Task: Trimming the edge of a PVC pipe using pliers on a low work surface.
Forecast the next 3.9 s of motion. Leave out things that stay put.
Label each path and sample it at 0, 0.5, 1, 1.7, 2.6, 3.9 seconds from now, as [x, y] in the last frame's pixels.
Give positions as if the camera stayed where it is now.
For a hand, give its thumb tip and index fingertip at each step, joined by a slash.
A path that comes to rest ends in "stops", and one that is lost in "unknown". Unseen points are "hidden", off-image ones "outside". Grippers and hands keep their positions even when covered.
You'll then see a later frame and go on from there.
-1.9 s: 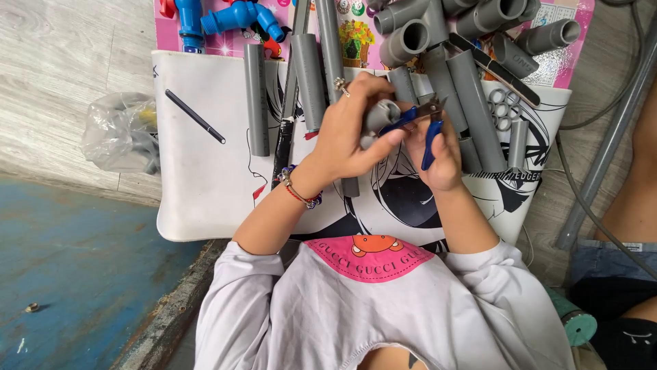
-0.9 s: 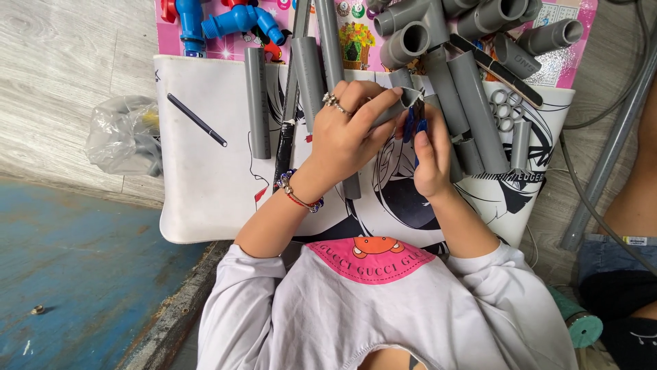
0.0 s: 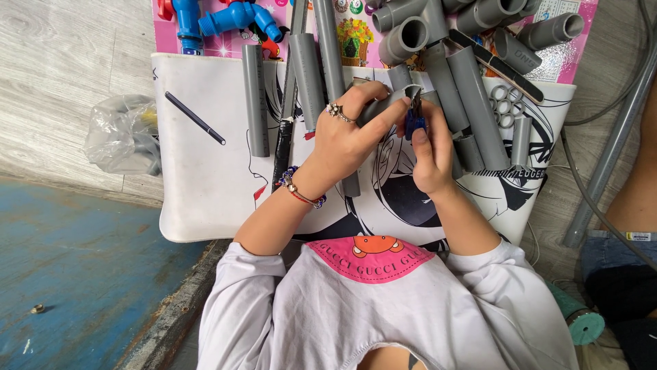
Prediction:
short grey PVC pipe with notched end: [380, 109] [380, 141] [369, 166] [271, 127] [254, 100] [277, 104]
blue-handled cutting pliers: [415, 118] [405, 133] [374, 129] [331, 124] [329, 127] [337, 131]
left hand: [394, 108]/[407, 100] [401, 183]/[396, 132] [406, 149]/[384, 148] [287, 120]/[298, 126] [222, 96]/[256, 111] [231, 99]/[281, 117]
right hand: [420, 129]/[401, 110] [411, 129]/[396, 145] [347, 124]/[323, 122] [346, 101]/[332, 134] [344, 117]/[308, 117] [354, 127]/[321, 121]

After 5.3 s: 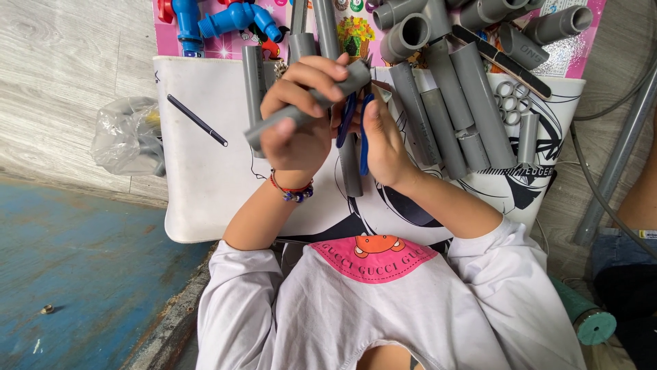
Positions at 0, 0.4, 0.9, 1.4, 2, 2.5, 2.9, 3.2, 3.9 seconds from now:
short grey PVC pipe with notched end: [308, 105] [338, 109] [361, 106] [365, 125] [363, 142] [318, 104] [314, 101] [321, 96] [332, 91]
blue-handled cutting pliers: [356, 115] [382, 111] [400, 104] [399, 109] [315, 147] [382, 108] [432, 80] [459, 57] [586, 18]
left hand: [290, 120]/[313, 118] [328, 137]/[344, 122] [351, 143]/[365, 100] [380, 155]/[388, 121] [403, 125]/[391, 141] [219, 129]/[294, 132] [220, 75]/[301, 86] [235, 98]/[317, 84] [263, 80]/[328, 78]
right hand: [371, 103]/[343, 82] [397, 102]/[374, 70] [419, 95]/[390, 64] [408, 83]/[362, 82] [369, 108]/[353, 129] [417, 89]/[364, 124] [473, 47]/[407, 98] [494, 14]/[434, 62] outside

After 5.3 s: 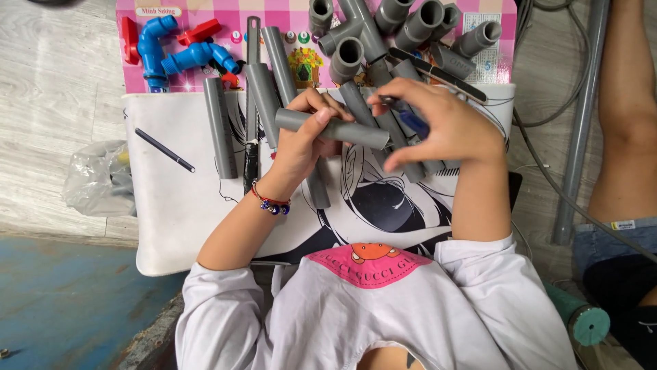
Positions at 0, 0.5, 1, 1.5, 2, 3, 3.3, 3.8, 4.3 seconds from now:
short grey PVC pipe with notched end: [333, 128] [343, 137] [412, 122] [397, 142] [381, 138] [371, 137] [368, 140] stops
blue-handled cutting pliers: [409, 115] [405, 103] [396, 92] stops
left hand: [327, 113]/[322, 116] [346, 140]/[335, 128] [407, 185]/[407, 146] [386, 155]/[389, 135] [381, 147]/[379, 116] [354, 118]/[365, 103] [347, 113]/[360, 100] [353, 116]/[350, 101] [361, 121]/[363, 97]
right hand: [389, 174]/[374, 99] [387, 126]/[407, 69] [425, 109]/[418, 73] [395, 141]/[401, 106] [374, 145]/[405, 110] [376, 157]/[376, 117] [374, 163]/[377, 129] [372, 164]/[378, 131] [357, 165]/[378, 120]

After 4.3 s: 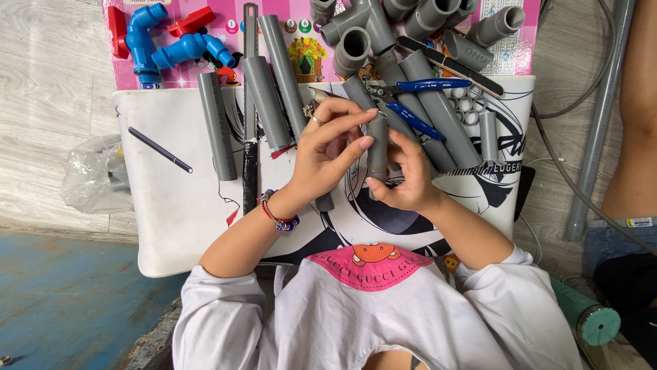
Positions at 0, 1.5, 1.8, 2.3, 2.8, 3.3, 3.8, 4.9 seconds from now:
left hand: [372, 136]/[375, 111] [377, 141]/[375, 112] [375, 138]/[378, 109] [373, 144]/[369, 132] [366, 144]/[352, 137] [322, 150]/[346, 127] [322, 153]/[350, 126] [313, 199]/[343, 137]
right hand: [366, 178]/[390, 131] [375, 174]/[389, 132] [374, 174]/[387, 132] [373, 182]/[380, 145] [371, 182]/[378, 145] [375, 179]/[378, 143] [376, 176]/[382, 139] [373, 179]/[376, 143]

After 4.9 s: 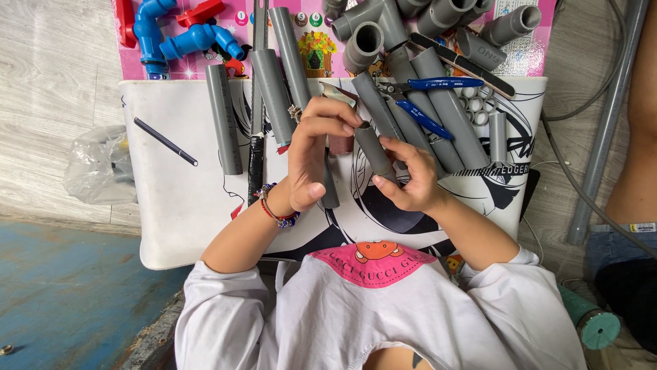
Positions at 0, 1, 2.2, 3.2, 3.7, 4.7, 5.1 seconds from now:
short grey PVC pipe with notched end: [377, 156] [384, 152] [391, 135] [363, 144] [365, 142] [360, 143] [368, 133]
blue-handled cutting pliers: [419, 97] [419, 97] [419, 97] [452, 105] [424, 146] [427, 142] [418, 144]
left hand: [321, 195]/[352, 133] [357, 214]/[374, 154] [373, 164]/[354, 95] [378, 151]/[374, 120] [373, 152]/[378, 115] [349, 118]/[377, 116] [374, 136]/[379, 112]
right hand: [379, 176]/[383, 140] [384, 170]/[390, 134] [413, 154]/[412, 133] [451, 121]/[444, 88] [413, 162]/[410, 125] [415, 152]/[421, 110] [405, 156]/[412, 114]

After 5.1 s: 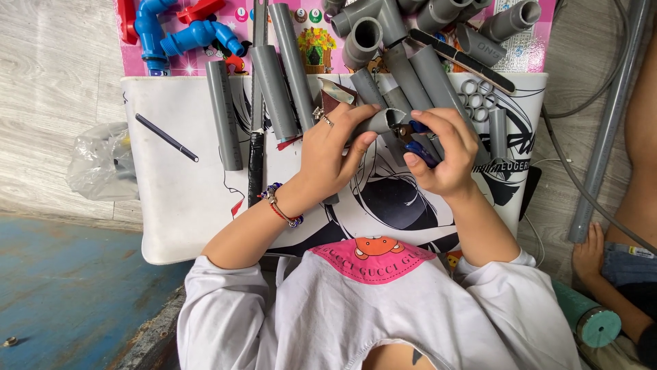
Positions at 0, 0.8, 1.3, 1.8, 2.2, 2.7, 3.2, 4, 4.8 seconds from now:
short grey PVC pipe with notched end: [366, 128] [356, 119] [356, 116] [355, 117] [355, 115] [352, 112] [353, 113] [354, 116] [340, 138]
left hand: [373, 132]/[378, 107] [365, 118]/[368, 95] [363, 114]/[366, 94] [364, 115]/[367, 94] [364, 113]/[366, 93] [363, 111]/[362, 91] [364, 111]/[364, 92] [367, 116]/[367, 96] [315, 163]/[306, 103]
right hand: [404, 152]/[412, 110] [406, 144]/[410, 109] [405, 142]/[412, 108] [405, 142]/[409, 109] [404, 141]/[408, 116] [401, 137]/[400, 123] [403, 137]/[403, 116] [400, 140]/[403, 118] [409, 152]/[395, 147]

